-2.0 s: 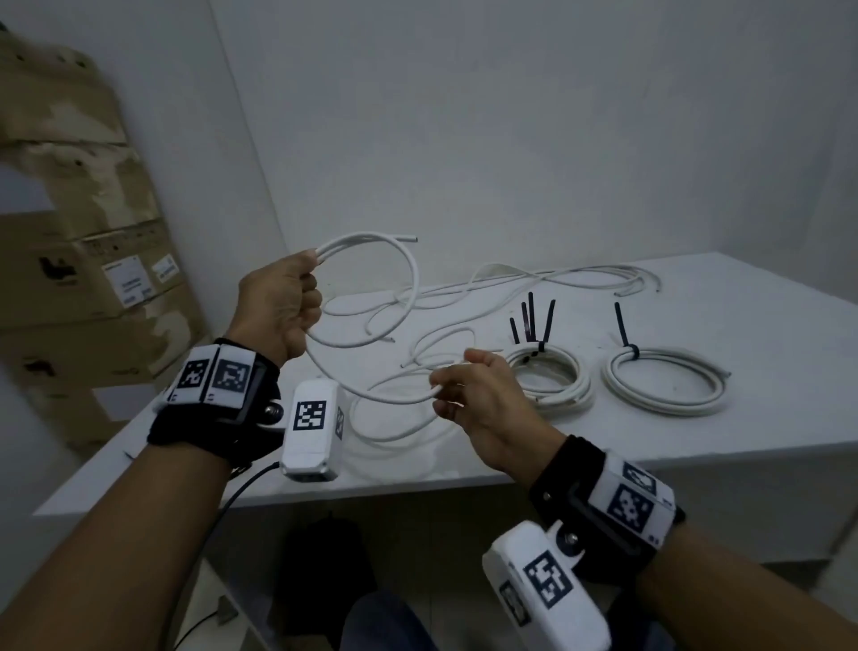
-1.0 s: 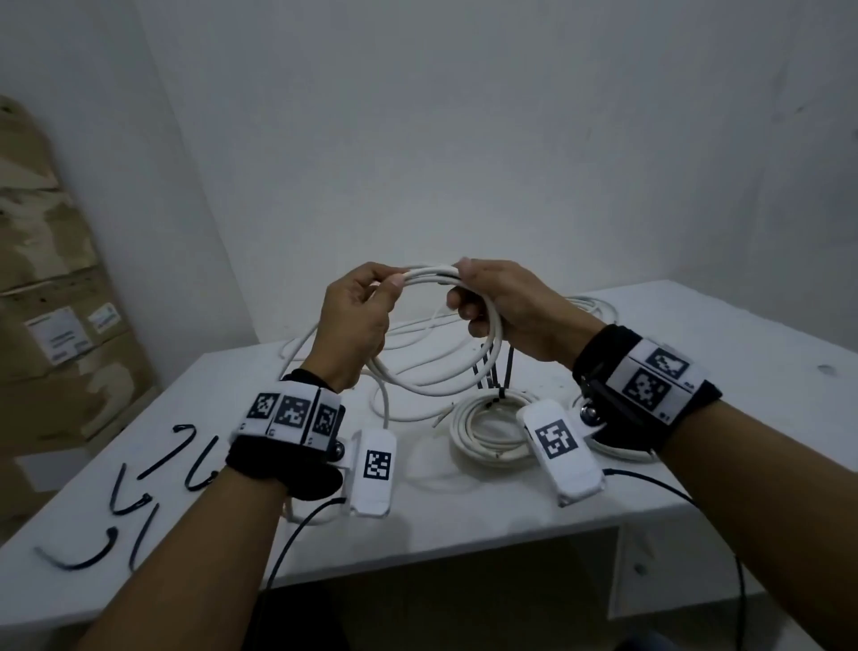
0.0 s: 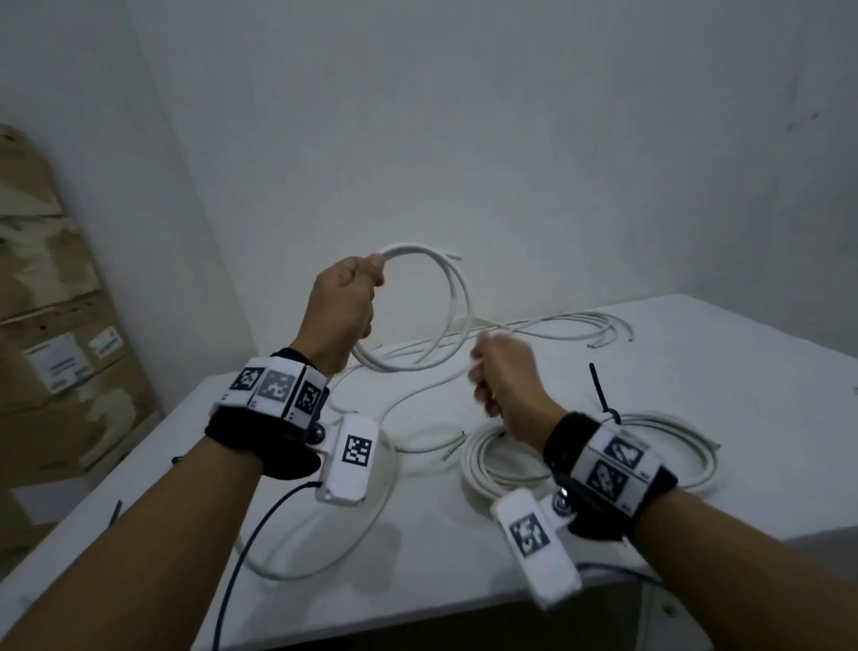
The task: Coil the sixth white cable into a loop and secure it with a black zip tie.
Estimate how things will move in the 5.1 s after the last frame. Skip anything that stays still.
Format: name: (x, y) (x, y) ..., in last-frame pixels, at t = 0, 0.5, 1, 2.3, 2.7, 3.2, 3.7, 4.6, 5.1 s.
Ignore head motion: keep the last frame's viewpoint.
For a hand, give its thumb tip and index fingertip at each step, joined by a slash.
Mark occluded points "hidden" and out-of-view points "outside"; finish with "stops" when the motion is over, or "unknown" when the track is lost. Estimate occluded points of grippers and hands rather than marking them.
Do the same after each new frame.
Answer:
long white cable: (410, 315) (368, 294) (347, 365) (441, 356) (408, 348) (340, 342) (284, 393) (407, 378) (423, 382)
left hand: (373, 252)/(377, 284) (310, 238)/(317, 268) (275, 276)/(282, 304) (431, 295)/(393, 289) (384, 264)/(377, 310) (296, 264)/(293, 309) (223, 294)/(211, 341) (361, 293)/(370, 337) (388, 322)/(392, 312)
right hand: (482, 324)/(476, 352) (303, 524)/(292, 558) (446, 416)/(442, 381) (434, 280)/(425, 284) (416, 274)/(415, 266) (336, 511)/(329, 521) (374, 442)/(385, 409) (428, 297)/(453, 331) (425, 325)/(443, 310)

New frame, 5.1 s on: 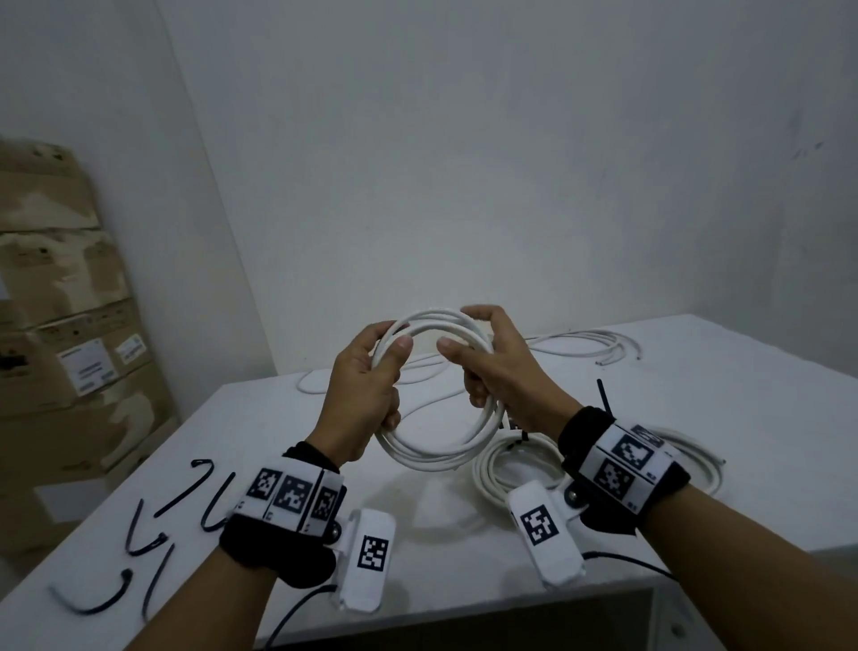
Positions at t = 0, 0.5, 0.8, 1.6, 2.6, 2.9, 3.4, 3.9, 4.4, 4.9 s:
long white cable: (438, 389) (456, 403) (457, 406) (414, 434) (341, 479) (216, 503) (140, 519) (273, 462) (444, 430) (468, 428)
black zip tie: (214, 505) (214, 505) (214, 505) (214, 505) (214, 505) (214, 505) (210, 505) (341, 343) (443, 373) (460, 338)
left hand: (406, 332)/(410, 323) (427, 343)/(431, 352) (422, 349)/(410, 375) (425, 351)/(417, 369) (344, 406)/(329, 412) (220, 423)/(193, 437) (143, 443)/(111, 457) (267, 394)/(239, 406) (441, 351)/(426, 368) (458, 353)/(472, 347)
right hand: (442, 336)/(458, 322) (453, 317)/(473, 338) (457, 332)/(447, 332) (408, 367)/(419, 381) (347, 421)/(362, 426) (273, 431)/(274, 441) (230, 516)/(239, 514) (348, 389)/(343, 393) (452, 407)/(455, 416) (488, 360)/(483, 360)

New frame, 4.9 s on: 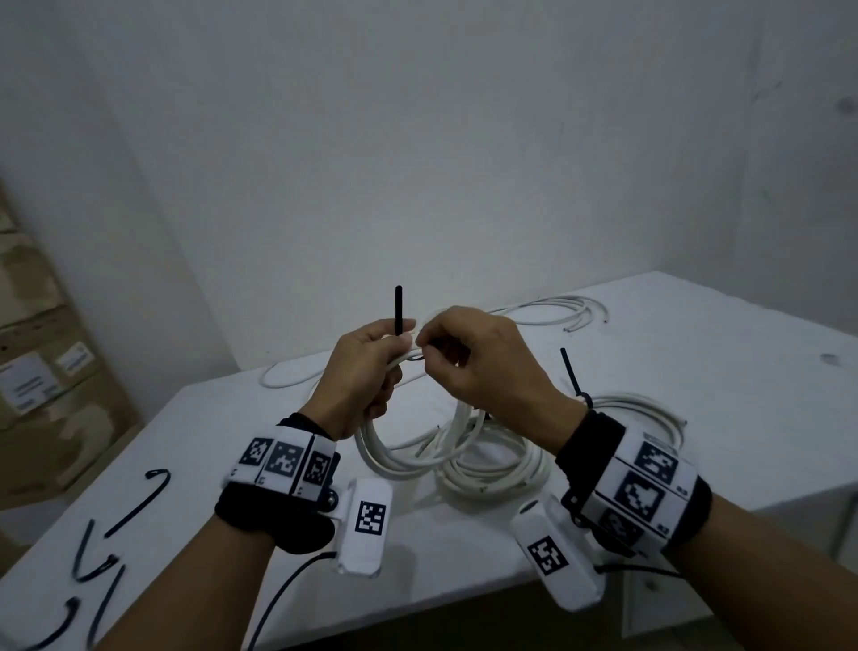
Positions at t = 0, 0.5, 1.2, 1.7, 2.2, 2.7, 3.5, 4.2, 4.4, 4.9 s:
long white cable: (420, 416) (408, 402) (402, 396) (400, 399) (404, 399) (400, 401) (396, 405) (413, 413) (424, 418) (435, 409)
black zip tie: (399, 322) (422, 337) (430, 341) (425, 345) (425, 349) (423, 350) (428, 355) (435, 362) (434, 362) (428, 309)
left hand: (403, 337)/(419, 330) (411, 333)/(430, 323) (407, 333)/(427, 313) (401, 335)/(418, 318) (402, 337)/(420, 320) (398, 335)/(412, 320) (402, 347)/(422, 337) (421, 350)/(447, 345) (437, 337)/(450, 329) (429, 315)/(435, 327)
right hand: (428, 345)/(424, 344) (432, 324)/(434, 322) (443, 325)/(443, 323) (443, 335)/(446, 334) (442, 340)/(444, 338) (442, 345)/(446, 345) (443, 348)/(445, 346) (434, 349)/(445, 344) (436, 334)/(446, 339) (418, 278)/(426, 285)

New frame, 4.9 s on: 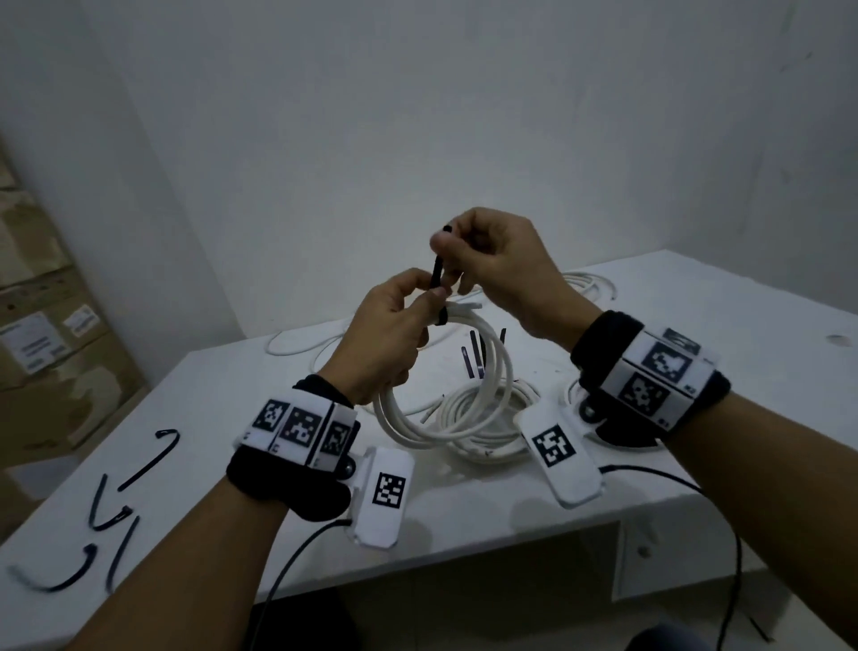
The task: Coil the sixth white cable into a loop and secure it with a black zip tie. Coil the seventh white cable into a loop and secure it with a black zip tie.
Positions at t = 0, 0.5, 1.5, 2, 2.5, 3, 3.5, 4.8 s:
long white cable: (442, 377) (465, 381) (631, 398) stops
black zip tie: (440, 275) (458, 268) (613, 323) (607, 344) stops
short white cable: hidden hidden (456, 334) (456, 334) (447, 316) (464, 141) (506, 158) (417, 309)
left hand: (442, 280)/(448, 293) (462, 284)/(456, 308) (586, 352)/(585, 361) (479, 288)/(474, 296) (431, 329)/(424, 334) (375, 182)/(367, 210) (412, 194)/(427, 221) (387, 260)/(407, 270)
right hand: (433, 241)/(441, 248) (441, 246)/(463, 264) (644, 331)/(654, 350) (548, 279)/(553, 282) (473, 312)/(471, 311) (580, 152)/(599, 184) (622, 157)/(611, 180) (435, 218)/(429, 222)

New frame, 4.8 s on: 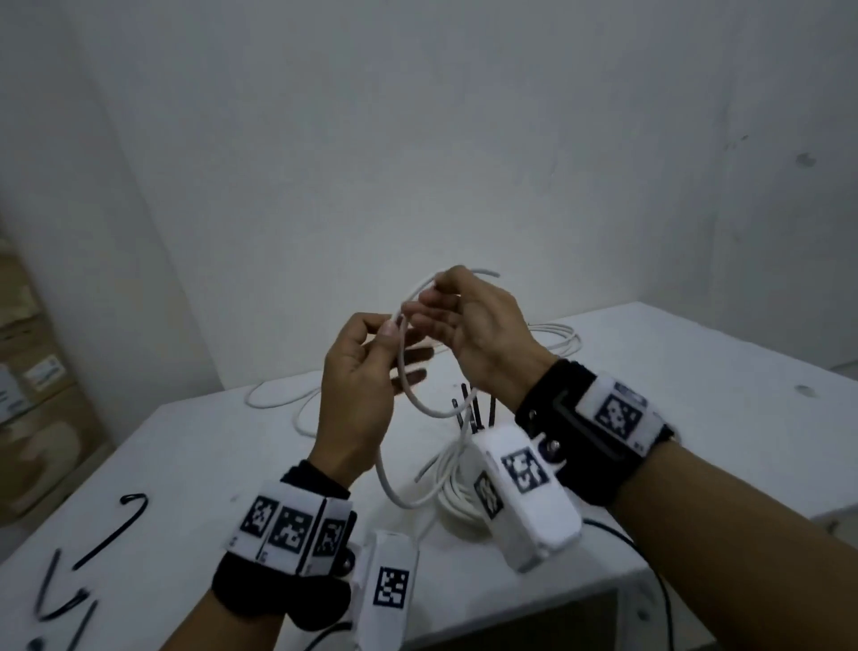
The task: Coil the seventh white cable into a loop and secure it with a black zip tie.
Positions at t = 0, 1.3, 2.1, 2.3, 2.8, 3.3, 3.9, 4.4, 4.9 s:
short white cable: (429, 376) (391, 378) (304, 381) (297, 390) (310, 412) (340, 402) (350, 409) (355, 417) (257, 501)
left hand: (390, 320)/(409, 331) (312, 359)/(333, 364) (243, 299)/(250, 307) (228, 310)/(236, 320) (250, 347)/(261, 353) (294, 344)/(267, 370) (316, 336)/(248, 329) (325, 380)/(331, 391) (256, 414)/(251, 430)
right hand: (436, 281)/(430, 285) (418, 275)/(409, 303) (378, 511)/(424, 531) (361, 527)/(392, 517) (388, 353)/(381, 343) (395, 329)/(392, 325) (379, 333)/(371, 343) (383, 336)/(376, 346) (283, 416)/(279, 421)

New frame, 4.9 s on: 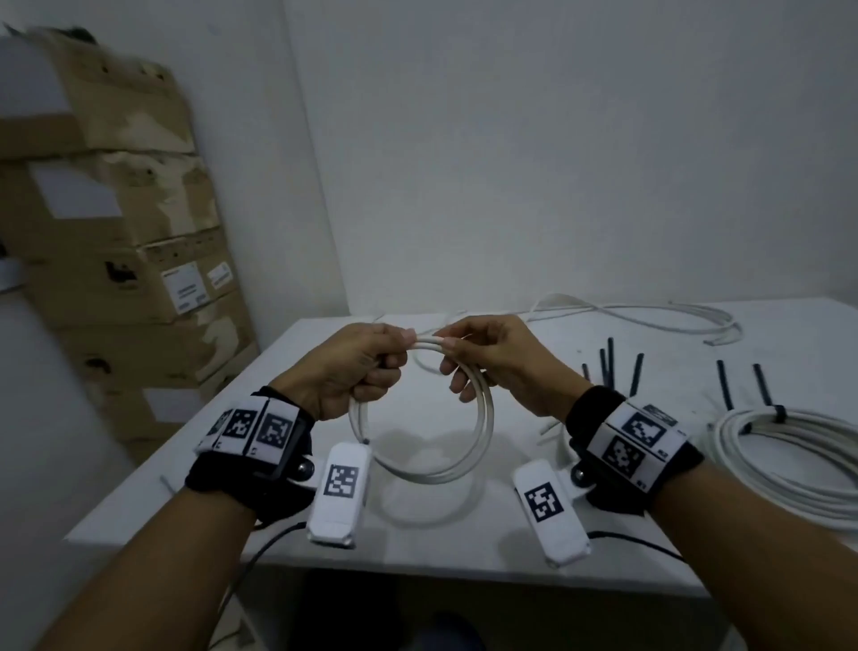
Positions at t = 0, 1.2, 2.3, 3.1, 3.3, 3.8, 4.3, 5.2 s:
short white cable: (422, 409) (325, 434) (550, 424) (526, 375) (522, 376) (543, 393) (569, 395) (614, 406)
black zip tie: hidden (406, 375) (564, 349) (561, 333) (562, 339) (563, 341) (590, 274) (608, 277)
left hand: (415, 334)/(411, 347) (318, 362)/(300, 371) (546, 344)/(555, 344) (542, 307)/(547, 318) (543, 315)/(548, 327) (553, 317)/(557, 327) (576, 303)/(567, 310) (595, 308)/(573, 318)
right hand: (442, 340)/(434, 344) (421, 395)/(419, 395) (581, 321)/(570, 309) (576, 317)/(563, 295) (570, 324)/(557, 306) (563, 303)/(563, 308) (614, 200)/(611, 222) (620, 287)/(616, 310)

